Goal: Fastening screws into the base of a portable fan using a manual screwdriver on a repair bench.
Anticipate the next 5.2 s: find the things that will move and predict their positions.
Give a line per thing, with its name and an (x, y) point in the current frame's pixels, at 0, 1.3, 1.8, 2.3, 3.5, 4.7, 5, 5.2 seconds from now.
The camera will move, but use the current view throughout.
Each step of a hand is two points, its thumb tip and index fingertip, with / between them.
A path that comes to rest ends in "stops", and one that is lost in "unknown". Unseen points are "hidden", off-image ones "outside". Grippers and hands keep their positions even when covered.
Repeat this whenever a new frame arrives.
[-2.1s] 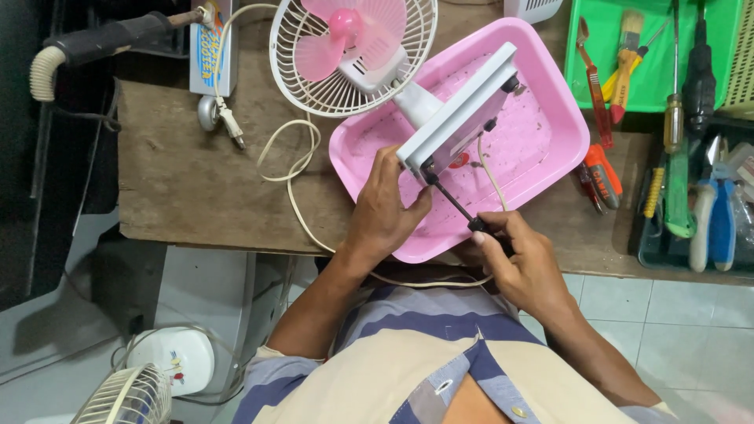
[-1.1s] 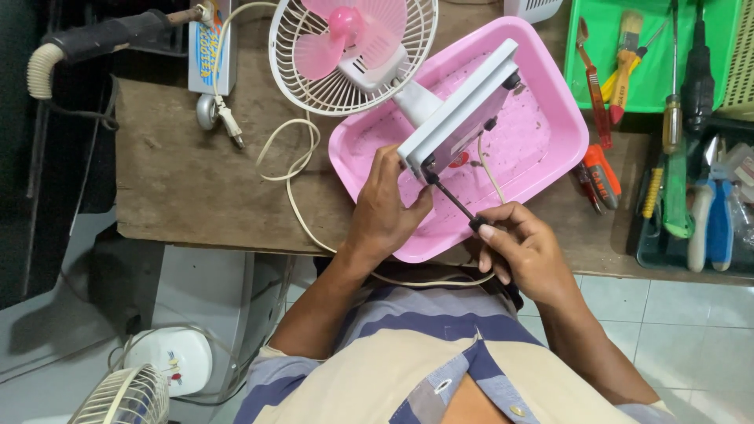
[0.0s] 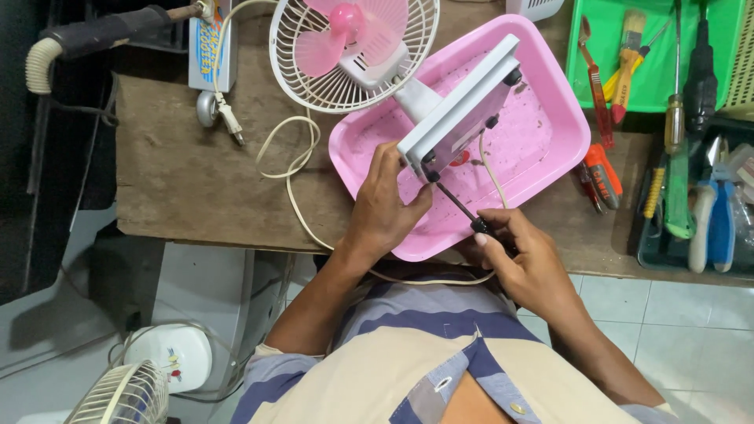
black-handled screwdriver: (478, 224) (561, 204) (562, 201) (556, 202) (502, 234) (494, 229) stops
right hand: (483, 237)/(481, 215) (561, 214)/(573, 200) (563, 211)/(572, 194) (545, 215)/(568, 195) (509, 261)/(525, 253) (507, 258)/(504, 241) (503, 262)/(520, 228) (522, 250)/(511, 215)

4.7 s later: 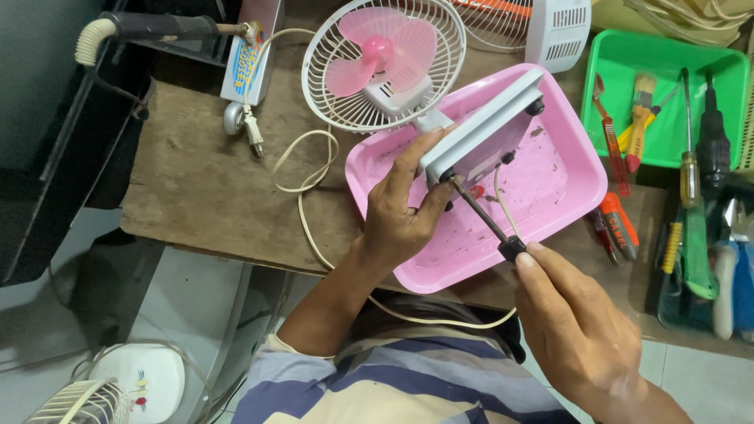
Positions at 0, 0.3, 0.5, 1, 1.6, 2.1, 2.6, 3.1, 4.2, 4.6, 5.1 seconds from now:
left hand: (452, 185)/(431, 136) (452, 184)/(432, 138) (452, 184)/(434, 138) (451, 184)/(433, 137) (458, 184)/(445, 143) (452, 179)/(447, 143) (455, 181)/(452, 144) (452, 178)/(449, 144) stops
right hand: (524, 281)/(521, 260) (518, 289)/(537, 253) (539, 275)/(528, 239) (525, 275)/(534, 245) (519, 271)/(541, 251) (533, 268)/(522, 246) (521, 263)/(532, 242) (507, 265)/(526, 234) (512, 256)/(505, 226) (500, 255)/(507, 232) (506, 259)/(516, 234)

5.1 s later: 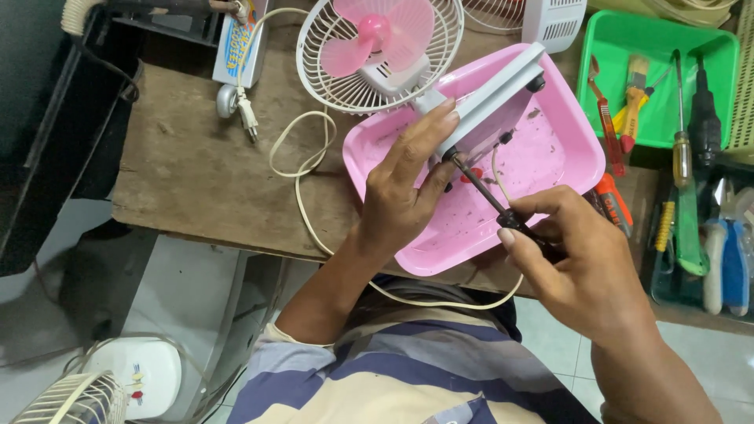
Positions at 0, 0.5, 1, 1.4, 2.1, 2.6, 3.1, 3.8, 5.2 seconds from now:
black-handled screwdriver: (509, 219) (502, 216) (515, 218) (508, 221) (496, 213) (505, 218) (495, 199) (511, 222) (673, 129)
white portable fan with pink blades: (426, 100) (427, 100) (429, 99) (429, 100) (428, 99) (427, 101) (429, 101) (431, 100) (469, 113)
left hand: (456, 160)/(449, 122) (457, 157)/(451, 121) (458, 159)/(453, 120) (455, 156)/(454, 119) (455, 158)/(450, 120) (456, 159)/(450, 121) (457, 158)/(453, 123) (460, 160)/(454, 119) (577, 72)/(587, 34)
right hand: (508, 237)/(517, 212) (511, 234)/(501, 195) (516, 236)/(525, 206) (511, 237)/(515, 202) (505, 235)/(499, 200) (512, 230)/(500, 200) (505, 228)/(498, 205) (517, 233)/(500, 210) (659, 147)/(676, 111)

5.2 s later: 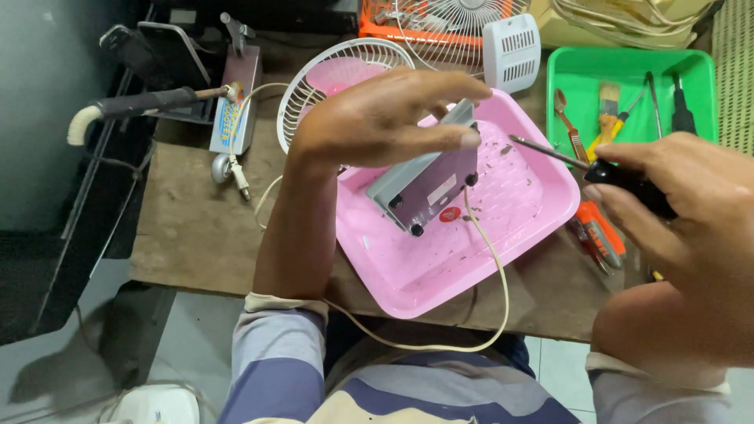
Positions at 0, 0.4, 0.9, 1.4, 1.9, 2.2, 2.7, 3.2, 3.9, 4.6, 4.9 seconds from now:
black-handled screwdriver: (598, 172) (566, 175) (560, 172) (559, 170) (545, 174) (553, 186) (551, 187) (550, 188) (549, 185) (543, 190) (545, 193)
white portable fan with pink blades: (395, 177) (387, 92) (372, 98) stops
left hand: (476, 138)/(493, 99) (459, 140)/(467, 110) (456, 136)/(448, 124) (459, 135)/(449, 123) (464, 135)/(454, 122) (462, 138)/(451, 124) stops
right hand: (588, 189)/(599, 154) (607, 211)/(569, 182) (556, 185)/(557, 151) (551, 184)/(556, 148) (550, 172)/(550, 159) (541, 206)/(573, 167) (549, 207)/(569, 175) (545, 209)/(574, 177) (547, 191)/(565, 170) (550, 197)/(551, 174) (545, 213)/(560, 178)

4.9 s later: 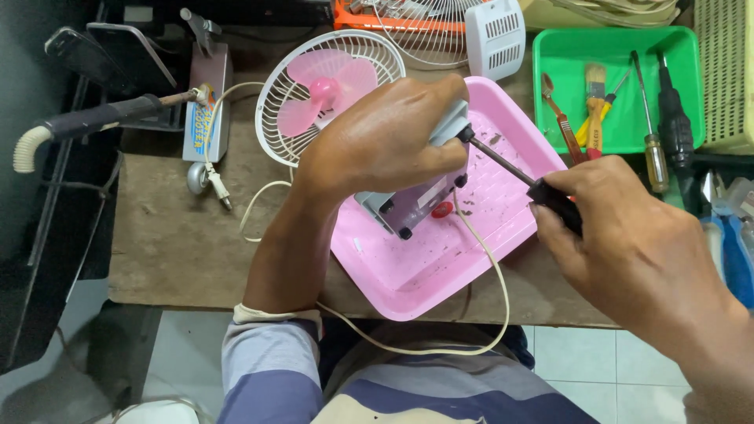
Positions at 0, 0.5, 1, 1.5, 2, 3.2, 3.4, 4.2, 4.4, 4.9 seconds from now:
black-handled screwdriver: (540, 191) (539, 194) (538, 196) (536, 194) (533, 197) (535, 197) (539, 196) (561, 196) (535, 221) (533, 231)
white portable fan with pink blades: (356, 105) (356, 107) (355, 108) (355, 107) (355, 107) (354, 108) (352, 109) (377, 172) stops
left hand: (450, 145)/(439, 128) (452, 149)/(443, 127) (456, 154)/(471, 127) (455, 152)/(469, 138) (455, 152)/(468, 140) (455, 152)/(469, 138) (455, 152)/(468, 138) (451, 142)/(455, 85) (436, 207)/(406, 112) (379, 184)/(390, 161)
right hand: (540, 212)/(554, 175) (538, 215)/(554, 180) (538, 216)/(541, 176) (541, 210)/(545, 184) (541, 210)/(541, 184) (541, 207)/(543, 183) (540, 213)/(548, 180) (563, 247)/(571, 191) (552, 253)/(544, 217) (538, 268)/(553, 239)

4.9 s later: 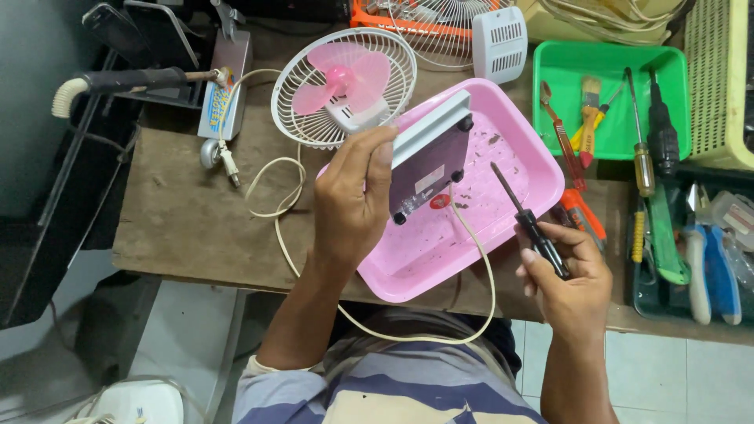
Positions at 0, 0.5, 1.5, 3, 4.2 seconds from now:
black-handled screwdriver: (527, 220) (539, 195) (535, 192) (530, 185) (532, 187)
white portable fan with pink blades: (386, 126) (366, 121) (376, 118) (366, 118) (363, 118)
left hand: (387, 148)/(398, 131) (452, 124)/(478, 84) (447, 139)/(465, 128) (465, 132)/(441, 120) (457, 136)/(439, 124)
right hand: (530, 255)/(544, 229) (542, 225)/(568, 206) (543, 225)/(570, 207) (536, 223)/(545, 204) (538, 222)/(566, 184)

